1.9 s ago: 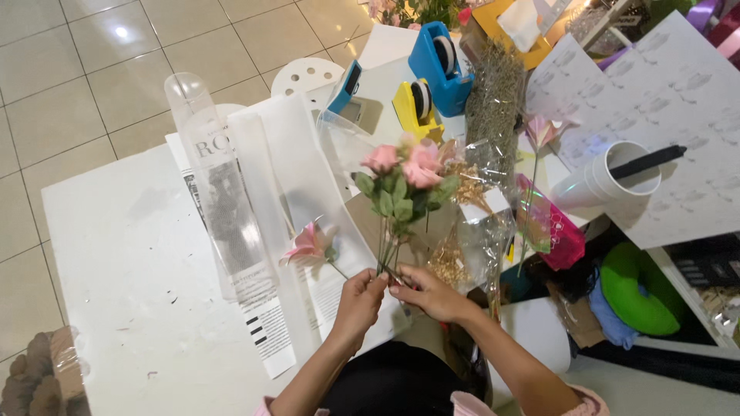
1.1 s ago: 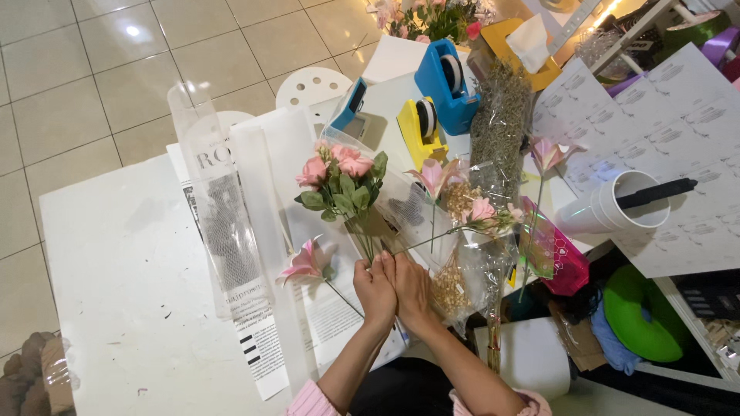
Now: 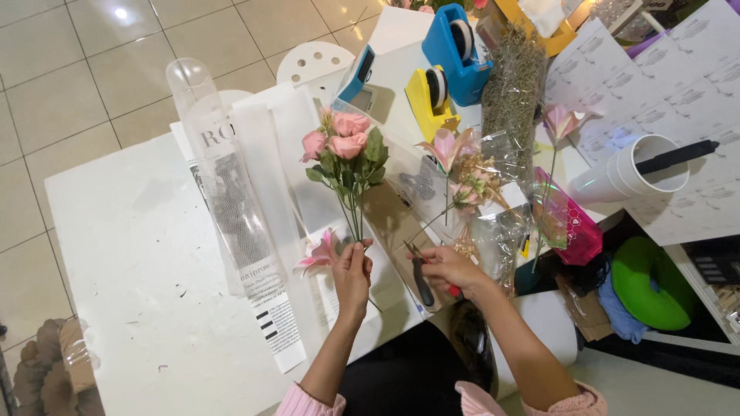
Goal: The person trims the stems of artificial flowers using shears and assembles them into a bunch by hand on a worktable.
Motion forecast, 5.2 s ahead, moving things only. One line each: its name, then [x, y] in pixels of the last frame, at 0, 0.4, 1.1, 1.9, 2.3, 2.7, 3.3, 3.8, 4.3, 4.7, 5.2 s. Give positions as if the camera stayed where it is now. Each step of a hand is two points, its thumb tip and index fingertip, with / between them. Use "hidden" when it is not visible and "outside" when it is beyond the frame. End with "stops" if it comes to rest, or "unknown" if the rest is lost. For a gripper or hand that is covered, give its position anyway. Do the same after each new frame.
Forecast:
bunch of pink artificial roses: [348, 171] [360, 168] [369, 176] [338, 177] [345, 175] [321, 177] [348, 173] [360, 177] [387, 172] [389, 168] [424, 156]
red-handled shears: [423, 275] [423, 340] [418, 266] [416, 258] [441, 265] [425, 359] [414, 270] [394, 261] [406, 258] [412, 250] [418, 252]
pink rose sprig with bud: hidden hidden hidden [467, 238] [448, 170] [449, 192] [464, 203] [447, 183] [456, 179] [490, 193] [439, 189]
left hand: [357, 245]/[370, 243] [357, 241]/[377, 254] [379, 251]/[383, 253] [367, 235]/[364, 254] [377, 239]/[368, 256] [369, 241]/[351, 259] [373, 242]/[361, 261] [378, 252]/[367, 269] [387, 247]/[378, 260] [391, 235]/[392, 244] [400, 236]/[397, 249]
right hand: [416, 272]/[409, 265] [418, 364]/[396, 328] [403, 281]/[397, 257] [405, 269]/[393, 236] [433, 258]/[427, 257] [415, 361]/[414, 353] [405, 284]/[409, 282] [386, 277]/[401, 279] [397, 275]/[404, 256] [407, 257]/[411, 254] [405, 271]/[411, 265]

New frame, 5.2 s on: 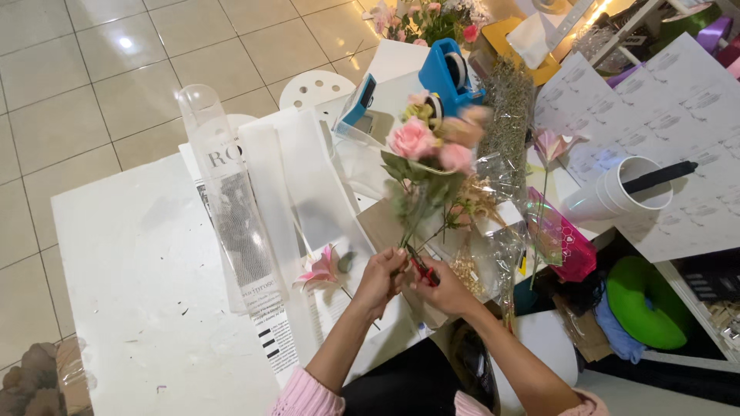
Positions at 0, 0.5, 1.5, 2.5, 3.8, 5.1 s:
bunch of pink artificial roses: [428, 176] [401, 166] [355, 165] [390, 178] [390, 181] [404, 173]
red-handled shears: [422, 268] [418, 263] [453, 265] [448, 242] [420, 267] [428, 253]
pink rose sprig with bud: [456, 218] [417, 230] stops
leafy pink flower sprig: hidden hidden hidden [486, 200] [500, 217] [523, 216]
left hand: [404, 252]/[402, 265] [402, 242]/[398, 256] [367, 245]/[376, 252] [388, 252]/[398, 271] [402, 256]/[400, 264] [414, 243]/[413, 254]
right hand: [409, 287]/[415, 282] [408, 290]/[413, 280] [451, 252]/[433, 254] [405, 248]/[419, 243] [410, 279]/[418, 262] [419, 265]/[425, 266]

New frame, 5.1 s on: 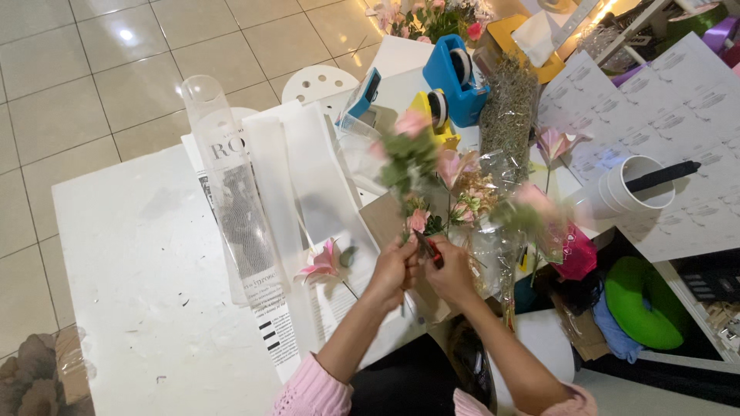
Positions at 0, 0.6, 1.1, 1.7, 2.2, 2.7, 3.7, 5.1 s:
bunch of pink artificial roses: [407, 168] [440, 174] [441, 166] [395, 192] [394, 194] [443, 183] [370, 155] [308, 166]
red-handled shears: [430, 248] [427, 259] [434, 265] [419, 258] [423, 262] [427, 284] [411, 257] [398, 247]
leafy pink flower sprig: [526, 213] [523, 236] [538, 217] [540, 288] [540, 291] [520, 270] [474, 221] [474, 221]
left hand: [416, 238]/[415, 249] [415, 246]/[412, 251] [417, 251]/[414, 259] [405, 257]/[400, 265] [406, 259]/[398, 272] [412, 266]/[412, 270] [393, 242]/[406, 251] [355, 235]/[364, 248]
right hand: [421, 261]/[427, 262] [413, 262]/[424, 274] [421, 271]/[437, 279] [420, 261]/[430, 266] [415, 273]/[429, 271] [422, 305]/[429, 297] [393, 255]/[393, 276] [385, 253]/[387, 244]

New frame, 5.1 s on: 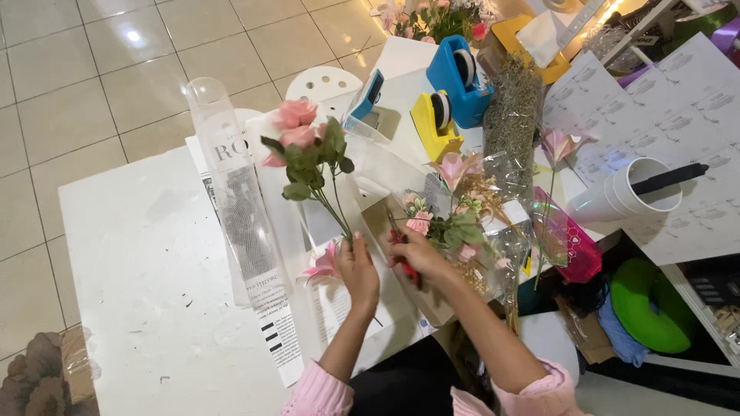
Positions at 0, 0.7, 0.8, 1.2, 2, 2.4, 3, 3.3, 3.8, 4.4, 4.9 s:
bunch of pink artificial roses: [310, 165] [332, 153] [342, 156] [403, 168] [349, 185] [330, 179] [360, 174] [363, 175] [383, 176] [404, 173] [419, 179]
red-handled shears: [400, 246] [424, 254] [429, 240] [433, 209] [417, 263] [437, 269] [448, 277] [448, 268] [416, 256] [418, 259] [424, 261]
pink rose stem with leaves: hidden hidden hidden hidden [455, 234] [435, 185] [478, 217] [482, 219] [482, 228] [499, 243] [514, 224]
left hand: [357, 235]/[365, 248] [345, 235]/[366, 243] [363, 238]/[373, 247] [407, 257]/[394, 275] [390, 241]/[377, 267] [371, 238]/[361, 260] [381, 241]/[371, 260] [385, 243]/[375, 261] [392, 250]/[387, 263] [401, 258]/[410, 258] [407, 255]/[404, 263]
right hand: [386, 252]/[389, 244] [429, 269]/[409, 252] [424, 252]/[409, 237] [399, 221]/[420, 201] [410, 245]/[413, 241] [443, 293]/[430, 254] [451, 296]/[445, 269] [457, 294]/[452, 269] [439, 292]/[427, 275] [426, 272]/[428, 265] [416, 272]/[427, 265]

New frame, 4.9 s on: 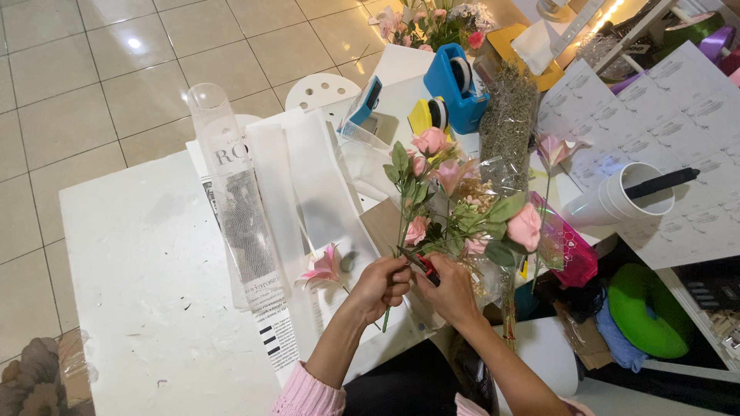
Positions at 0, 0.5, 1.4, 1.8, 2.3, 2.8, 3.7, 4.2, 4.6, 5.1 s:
bunch of pink artificial roses: [416, 185] [432, 159] [421, 149] [356, 161] [367, 155] [439, 165] [355, 158] [372, 174] [380, 178] [390, 182]
red-handled shears: [422, 266] [432, 259] [414, 256] [418, 232] [426, 246] [439, 207] [441, 269] [418, 259] [414, 253] [418, 245]
pink rose stem with leaves: [510, 228] [532, 231] [468, 184] [514, 199] [488, 260] stops
pink rose stem with leaves: hidden hidden hidden hidden hidden hidden [490, 212] [493, 222] [486, 206] [497, 193]
left hand: [405, 259]/[402, 267] [407, 245]/[411, 265] [397, 235]/[402, 259] [374, 237]/[382, 254] [373, 240]/[384, 246] [407, 258]/[412, 262] [388, 232]/[389, 251] [396, 246]/[390, 261] [398, 253]/[395, 260] [401, 250]/[410, 257]
right hand: [414, 277]/[425, 270] [414, 269]/[421, 263] [404, 264]/[397, 256] [408, 245]/[415, 248] [411, 250]/[412, 244] [413, 222]/[424, 214] [423, 261]/[425, 247] [425, 267]/[418, 241] [415, 265]/[419, 244] [419, 255]/[426, 254]

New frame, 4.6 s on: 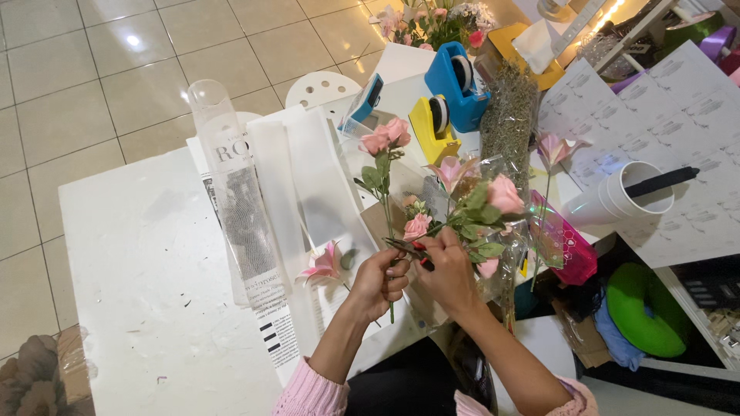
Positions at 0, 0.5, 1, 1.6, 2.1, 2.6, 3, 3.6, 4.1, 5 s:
bunch of pink artificial roses: [382, 176] [392, 180] [422, 154] [398, 146] [417, 147] [406, 148] [408, 185] [389, 179] [385, 144] [323, 163]
red-handled shears: [415, 251] [419, 242] [417, 243] [407, 230] [416, 235] [417, 228] [422, 222] [417, 234] [404, 232] [401, 241]
pink rose stem with leaves: [488, 203] [499, 191] [482, 170] [480, 161] [462, 200] [469, 165] [482, 265] [493, 223] [470, 241] [470, 241]
left hand: [400, 251]/[397, 257] [403, 247]/[411, 254] [401, 238]/[404, 257] [396, 232]/[400, 248] [400, 229]/[403, 247] [404, 227]/[408, 249] [414, 239]/[414, 247] [402, 240]/[408, 253] [392, 226]/[400, 246] [360, 227]/[373, 233]
right hand: [416, 263]/[420, 241] [421, 253]/[427, 252] [421, 266]/[426, 260] [413, 257]/[419, 250] [403, 272]/[406, 253] [420, 264]/[420, 258] [434, 247]/[432, 239] [422, 252]/[424, 251] [393, 232]/[398, 253] [389, 240]/[391, 239]

